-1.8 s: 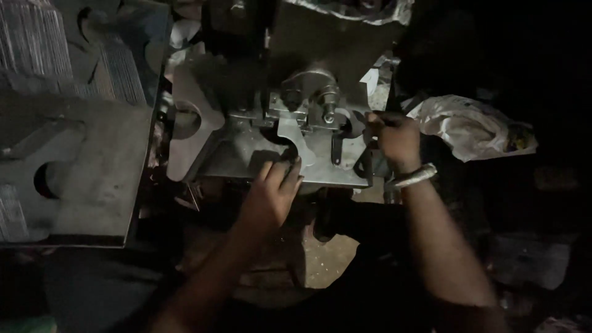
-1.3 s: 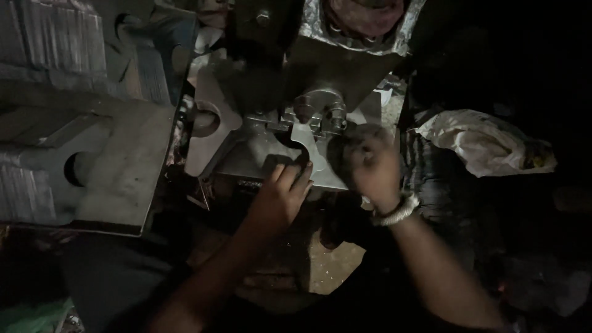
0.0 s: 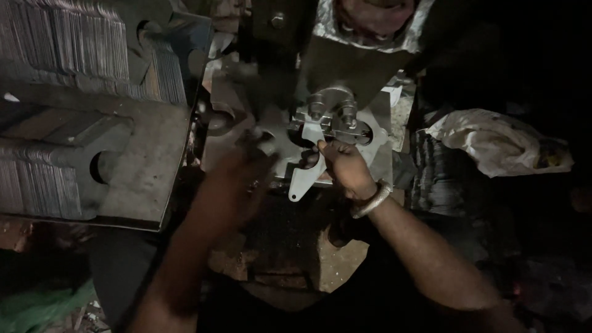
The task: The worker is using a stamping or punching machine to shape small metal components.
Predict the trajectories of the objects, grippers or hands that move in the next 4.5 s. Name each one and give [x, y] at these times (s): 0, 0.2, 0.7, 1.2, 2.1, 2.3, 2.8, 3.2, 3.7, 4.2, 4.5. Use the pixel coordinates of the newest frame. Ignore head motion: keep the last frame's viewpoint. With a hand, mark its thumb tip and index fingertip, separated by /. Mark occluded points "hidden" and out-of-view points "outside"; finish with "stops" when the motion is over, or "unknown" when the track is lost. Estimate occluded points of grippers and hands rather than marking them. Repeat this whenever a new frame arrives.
notched flat steel plate: [320, 159] [327, 166] [386, 140] [380, 135] [380, 135] [380, 135] [380, 135] hidden hidden hidden hidden
notched flat steel plate: [281, 143] [316, 158] [322, 150] [322, 151] [319, 160] [320, 159] [323, 163] [386, 147] [383, 138] stops
notched flat steel plate: [240, 120] [240, 120] [240, 120] [240, 120] [240, 120] [240, 120] [310, 154] [322, 152] [322, 149] [319, 155] [327, 174]
left hand: [267, 175]/[274, 152] [299, 194]/[308, 173] [322, 185]/[324, 162] [320, 186]/[321, 164] [231, 159]/[229, 136] [231, 150]/[229, 130] [290, 195]/[301, 169] [318, 186]/[319, 164] [316, 186]/[318, 166] [319, 193]/[317, 168] [247, 154]/[240, 130]
right hand: [322, 141]/[323, 159] [328, 147]/[331, 163] [385, 128]/[390, 128] [364, 156]/[359, 136] [322, 141]/[322, 158] [320, 141]/[320, 156] [328, 147]/[324, 158] [390, 142]/[389, 139] [387, 136]/[389, 127] [325, 187]/[320, 164] [328, 163]/[323, 176]

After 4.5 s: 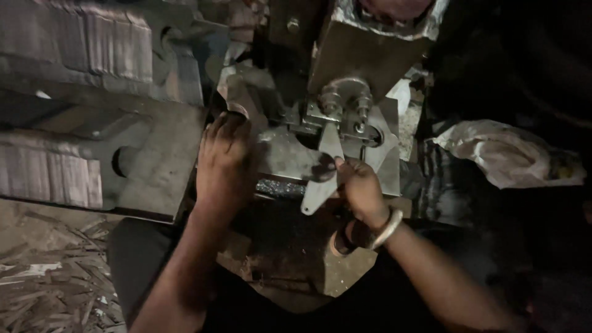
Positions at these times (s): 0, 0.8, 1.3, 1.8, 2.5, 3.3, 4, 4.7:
notched flat steel plate: [334, 172] [330, 160] [389, 154] [389, 147] [389, 136] [389, 136] hidden hidden
notched flat steel plate: [255, 115] [308, 146] [334, 148] [333, 150] [324, 170] [328, 160] [394, 145] [390, 138]
notched flat steel plate: hidden [255, 119] [255, 119] [255, 119] [255, 119] [282, 138] [330, 148] [328, 147]
left hand: [258, 147]/[253, 124] [293, 183]/[301, 160] [329, 184]/[333, 163] [329, 183]/[332, 162] [298, 180]/[295, 145] [269, 162]/[275, 140] [326, 187]/[330, 163] [324, 190]/[326, 169]
right hand: [335, 161]/[330, 173] [333, 144]/[331, 154] [394, 149]/[396, 153] [388, 138]/[393, 125] [333, 181]/[331, 182] [328, 141]/[322, 153] [396, 136]/[399, 133] [336, 180]/[329, 153]

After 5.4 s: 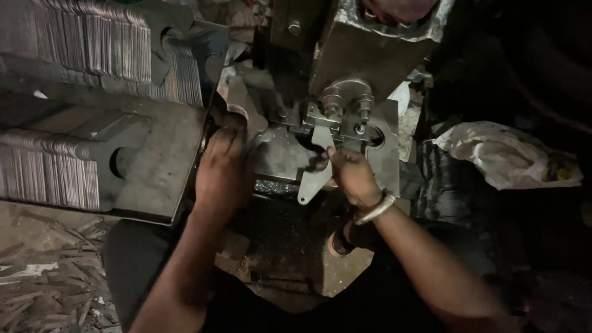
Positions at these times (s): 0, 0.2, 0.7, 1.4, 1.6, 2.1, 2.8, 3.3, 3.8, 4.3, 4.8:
notched flat steel plate: [328, 164] [327, 161] [327, 164] [387, 145] [389, 143] [389, 143] [389, 143] [389, 143] hidden hidden hidden
notched flat steel plate: [254, 119] [254, 119] [314, 155] [329, 154] [329, 154] [328, 154] [326, 163] [328, 166] [392, 160] [390, 144] [390, 144]
notched flat steel plate: hidden hidden [253, 124] [253, 124] [253, 124] [253, 124] [253, 124] [299, 153] [332, 160] stops
left hand: [252, 151]/[244, 131] [241, 151]/[241, 126] [291, 191]/[305, 169] [324, 191]/[326, 170] [325, 192]/[327, 169] [323, 193]/[324, 175] [247, 149]/[240, 124] [278, 172]/[282, 157] [325, 199]/[329, 180] [326, 190]/[329, 168] [323, 199]/[327, 182]
right hand: [330, 149]/[324, 163] [329, 145]/[322, 157] [333, 154]/[330, 163] [388, 135]/[394, 132] [389, 137]/[396, 131] [333, 186]/[324, 159] [330, 147]/[322, 159] [331, 150]/[323, 157] [396, 155]/[395, 156] [392, 131]/[400, 124] [333, 186]/[325, 161]

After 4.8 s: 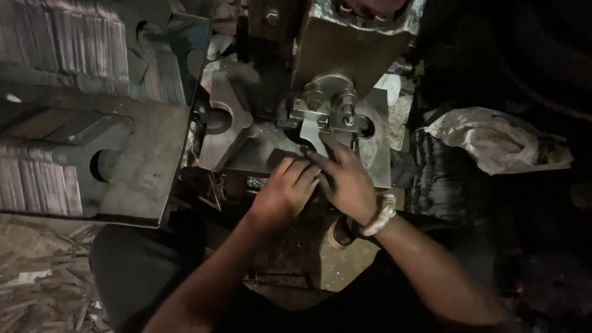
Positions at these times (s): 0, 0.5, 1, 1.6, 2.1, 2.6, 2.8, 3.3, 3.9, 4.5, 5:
notched flat steel plate: [318, 146] [320, 161] [317, 157] [382, 151] [380, 131] [380, 131] [380, 131] [380, 131] [380, 131] hidden hidden
notched flat steel plate: [240, 119] [240, 119] [261, 127] [321, 149] [322, 149] [317, 149] [309, 170] [314, 155] [324, 168] [379, 136] [381, 135]
notched flat steel plate: hidden hidden hidden [239, 119] [239, 119] [239, 119] [239, 119] [239, 119] [315, 159] [320, 152] [319, 152]
left hand: [313, 190]/[316, 173] [232, 154]/[225, 132] [249, 156]/[253, 133] [312, 185]/[315, 162] [314, 183]/[316, 159] [314, 191]/[313, 172] [268, 167]/[267, 142] [227, 149]/[225, 123] [294, 191]/[300, 175] [313, 184]/[316, 160] [314, 187]/[316, 163]
right hand: [323, 177]/[314, 151] [322, 143]/[316, 155] [320, 138]/[310, 145] [386, 142]/[389, 140] [385, 127]/[389, 118] [324, 181]/[316, 155] [319, 184]/[319, 184] [318, 136]/[319, 153] [329, 150]/[326, 159] [381, 122]/[389, 119] [336, 170]/[329, 147]

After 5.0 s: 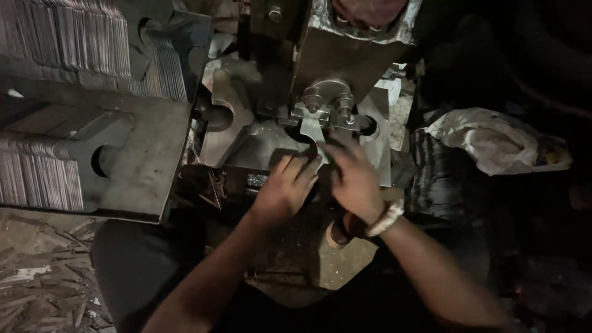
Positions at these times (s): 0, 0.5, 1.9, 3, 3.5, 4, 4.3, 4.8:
notched flat steel plate: [320, 147] [327, 169] [390, 143] [382, 128] [382, 128] [382, 128] [382, 128] hidden
notched flat steel plate: [240, 117] [240, 117] [323, 149] [314, 169] [315, 153] [318, 154] [344, 165] [383, 130]
notched steel plate with one rusty face: hidden hidden [240, 114] [240, 114] [240, 114] [275, 137] [313, 151] [320, 144]
left hand: [315, 181]/[318, 157] [252, 147]/[242, 118] [316, 179]/[318, 157] [306, 188]/[296, 163] [231, 150]/[227, 125] [258, 163]/[264, 137] [305, 181]/[307, 162] [315, 176]/[315, 152]
right hand: [337, 165]/[330, 141] [324, 161]/[318, 170] [391, 128]/[393, 127] [323, 181]/[320, 167] [319, 135]/[310, 143] [319, 137]/[312, 149] [354, 156]/[352, 152] [383, 113]/[389, 107]

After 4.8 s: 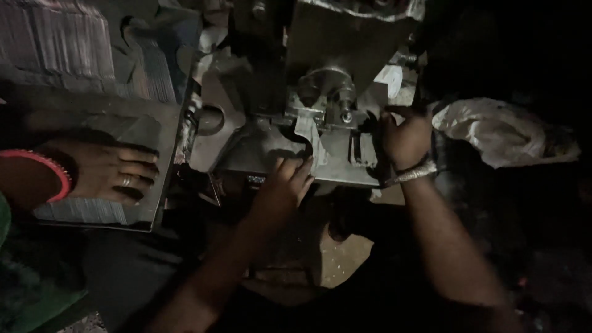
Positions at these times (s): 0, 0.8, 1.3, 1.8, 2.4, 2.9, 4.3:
notched steel plate with one rusty face: [316, 150] [306, 168] [312, 160] [313, 159] [391, 137] [387, 128] [387, 128]
notched flat steel plate: [232, 120] [232, 120] [232, 120] [278, 146] [316, 153] [316, 152] [312, 160]
left hand: [312, 183]/[312, 159] [297, 194]/[292, 175] [224, 153]/[214, 133] [254, 175]/[259, 153] [311, 188]/[313, 165] [311, 188]/[312, 163] [237, 162]/[240, 137]
right hand: [383, 114]/[388, 108] [311, 189]/[304, 173] [313, 140]/[308, 149] [317, 138]/[305, 148] [397, 125]/[397, 121] [383, 133]/[385, 127] [315, 140]/[304, 151]

